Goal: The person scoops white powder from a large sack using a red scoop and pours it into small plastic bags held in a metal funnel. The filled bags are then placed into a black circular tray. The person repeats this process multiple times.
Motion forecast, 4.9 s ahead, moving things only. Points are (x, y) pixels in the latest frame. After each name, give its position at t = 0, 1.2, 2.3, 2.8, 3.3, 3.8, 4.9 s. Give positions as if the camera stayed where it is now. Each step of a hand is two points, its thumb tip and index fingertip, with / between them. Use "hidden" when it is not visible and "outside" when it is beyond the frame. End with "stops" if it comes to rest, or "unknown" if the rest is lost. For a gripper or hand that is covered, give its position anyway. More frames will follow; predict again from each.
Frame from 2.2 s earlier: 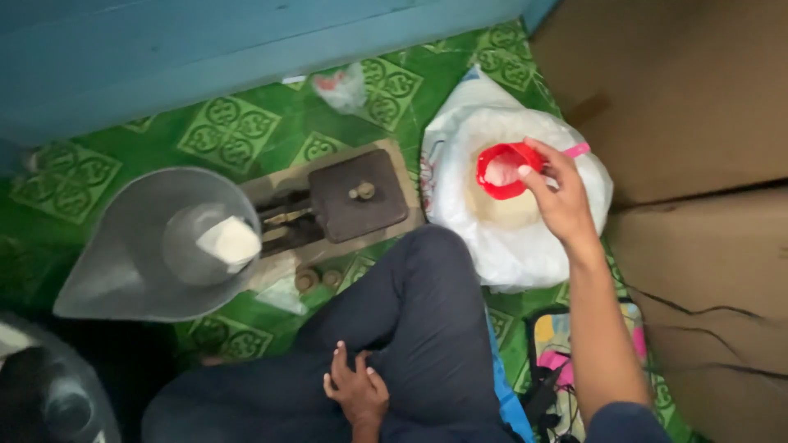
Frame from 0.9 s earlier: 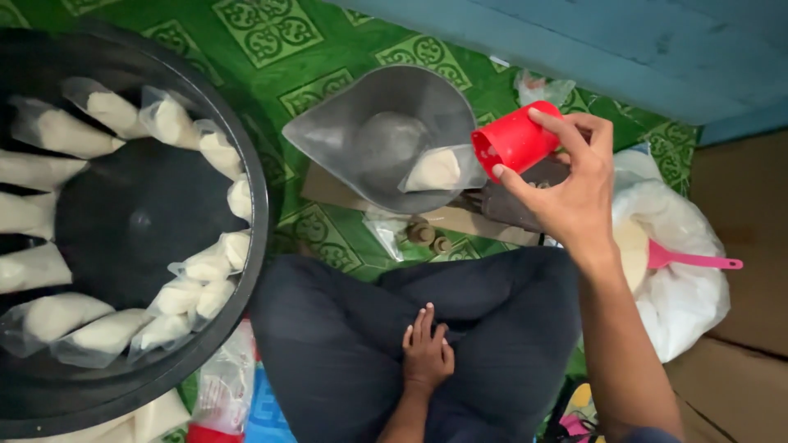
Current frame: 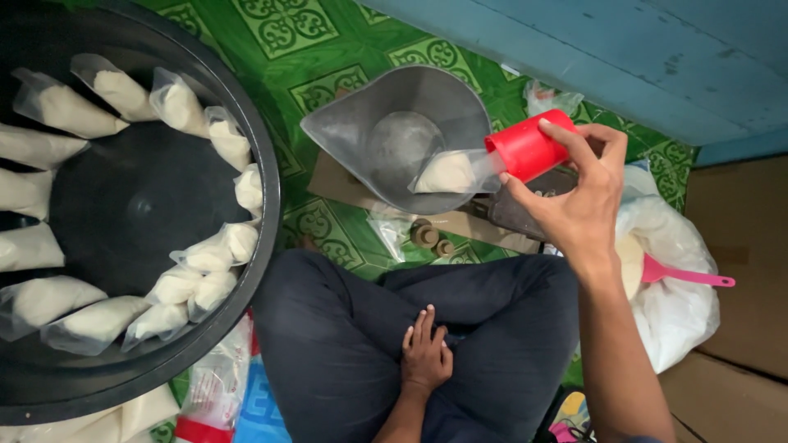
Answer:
red plastic scoop cup: (531, 146) (530, 146) (534, 145) (530, 145) (529, 145) (578, 172) (627, 281)
right hand: (510, 179)/(547, 123) (507, 179)/(546, 124) (507, 177)/(548, 122) (504, 178)/(544, 123) (506, 176)/(548, 119) (589, 184)/(613, 146) (608, 294)/(644, 269)

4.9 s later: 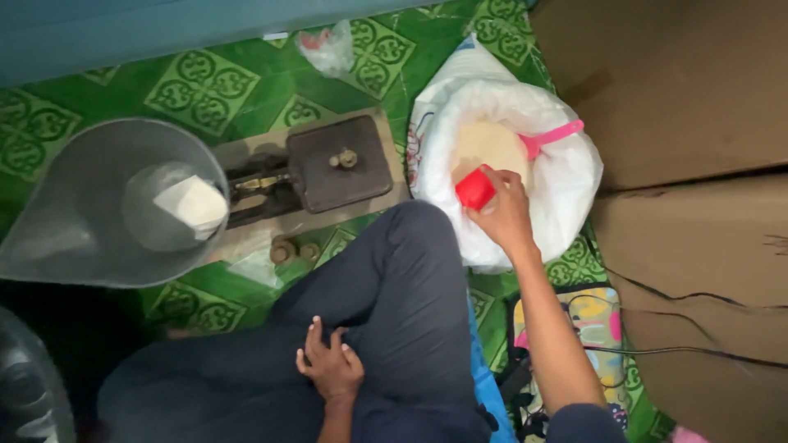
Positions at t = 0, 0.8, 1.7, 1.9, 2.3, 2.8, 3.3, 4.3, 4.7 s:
red plastic scoop cup: (477, 188) (509, 170) (499, 170) (500, 170) (506, 167) (502, 143) (356, 169) (142, 205) (130, 204)
right hand: (467, 211)/(484, 167) (492, 181)/(513, 158) (492, 177)/(509, 155) (503, 175)/(515, 156) (513, 170)/(524, 152) (516, 144)/(526, 118) (365, 170)/(373, 127) (149, 231)/(125, 170) (148, 236)/(110, 182)

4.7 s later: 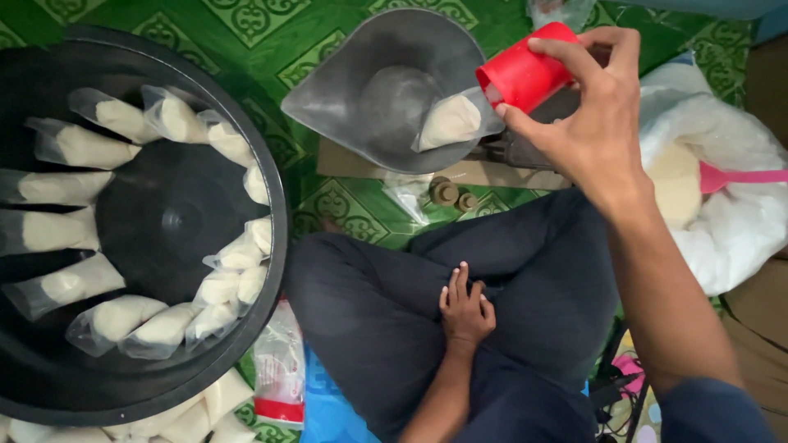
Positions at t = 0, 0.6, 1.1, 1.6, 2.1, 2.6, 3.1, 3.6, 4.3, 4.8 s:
red plastic scoop cup: (528, 69) (521, 70) (518, 70) (517, 69) (533, 69) (521, 72) (518, 74) (570, 88) (781, 190) (732, 203)
right hand: (507, 108)/(536, 41) (501, 111)/(524, 45) (498, 114)/(519, 49) (496, 112)/(519, 46) (516, 101)/(548, 34) (499, 113)/(522, 51) (497, 116)/(518, 51) (583, 95)/(601, 52) (746, 201)/outside (739, 215)/(756, 209)

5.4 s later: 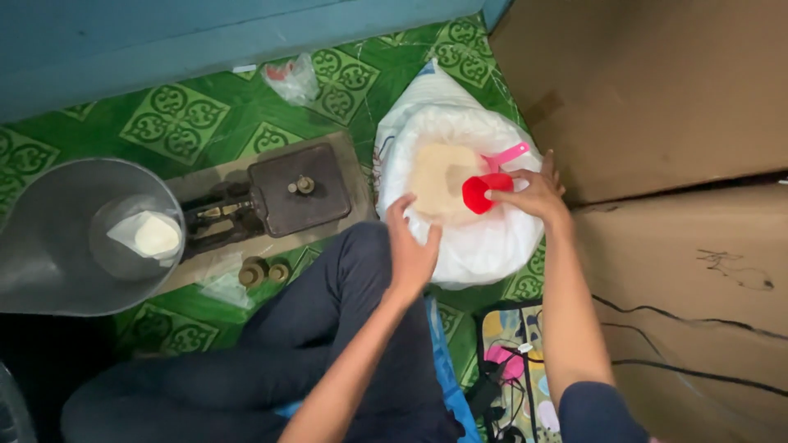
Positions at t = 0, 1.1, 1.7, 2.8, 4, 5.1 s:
red plastic scoop cup: (486, 191) (478, 176) (472, 175) (467, 181) (458, 191) (453, 202)
white sack of powder: (458, 185) (458, 184) (460, 188) (476, 196) (474, 191) (461, 202)
left hand: (437, 228)/(413, 199) (416, 191)/(369, 183) (424, 192)/(416, 173) (437, 204)/(424, 180) (428, 204)/(389, 175) (424, 264)/(414, 252)
right hand: (485, 197)/(508, 176) (475, 191)/(493, 158) (455, 204)/(483, 150) (456, 209)/(488, 164) (448, 213)/(471, 166) (442, 209)/(464, 186)

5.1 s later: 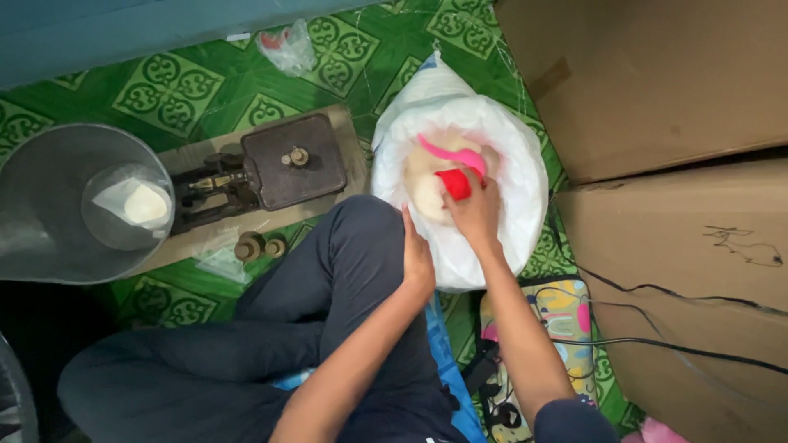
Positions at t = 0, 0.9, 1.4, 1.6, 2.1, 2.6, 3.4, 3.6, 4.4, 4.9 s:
red plastic scoop cup: (452, 185) (461, 202) (460, 205) (459, 205) (464, 206) (471, 202) (474, 183) (476, 172) (173, 174) (78, 198)
pink plastic spoon: (452, 155) (452, 155) (452, 155) (491, 156) (504, 164) (507, 162) (514, 156) stops
left hand: (420, 247)/(410, 235) (420, 181)/(428, 170) (423, 151)/(431, 148) (482, 148)/(487, 148) (515, 156)/(511, 162) (523, 151)/(528, 154) (325, 292)/(328, 284) (328, 327)/(334, 321) (312, 336)/(320, 328) (308, 338)/(316, 329)
right hand: (441, 192)/(464, 168) (455, 213)/(476, 187) (451, 218)/(473, 191) (452, 219)/(473, 192) (453, 218)/(473, 191) (459, 210)/(480, 188) (493, 188)/(494, 175) (497, 178)/(499, 158) (177, 176)/(179, 129) (92, 223)/(58, 163)

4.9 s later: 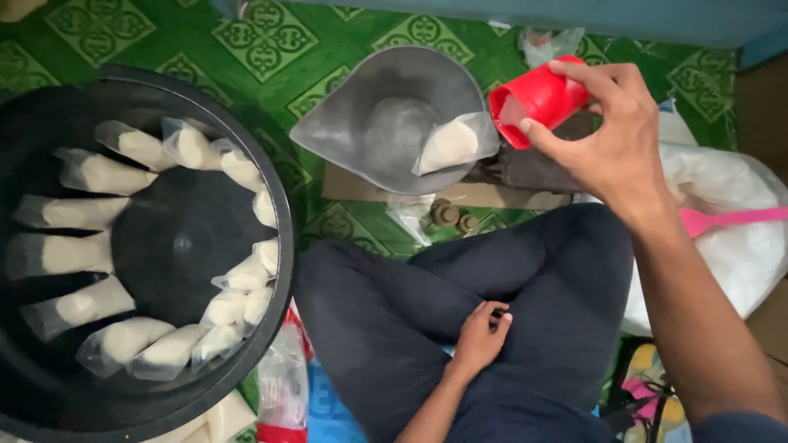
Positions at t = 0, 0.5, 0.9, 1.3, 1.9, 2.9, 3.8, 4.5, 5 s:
red plastic scoop cup: (538, 101) (512, 103) (511, 102) (508, 102) (506, 103) (513, 103) (521, 110) (512, 105) (519, 106)
right hand: (527, 128)/(553, 64) (497, 135)/(520, 74) (494, 135)/(519, 73) (491, 136)/(514, 74) (491, 136)/(514, 74) (498, 130)/(528, 69) (511, 136)/(538, 76) (492, 138)/(519, 79) (512, 128)/(537, 71)

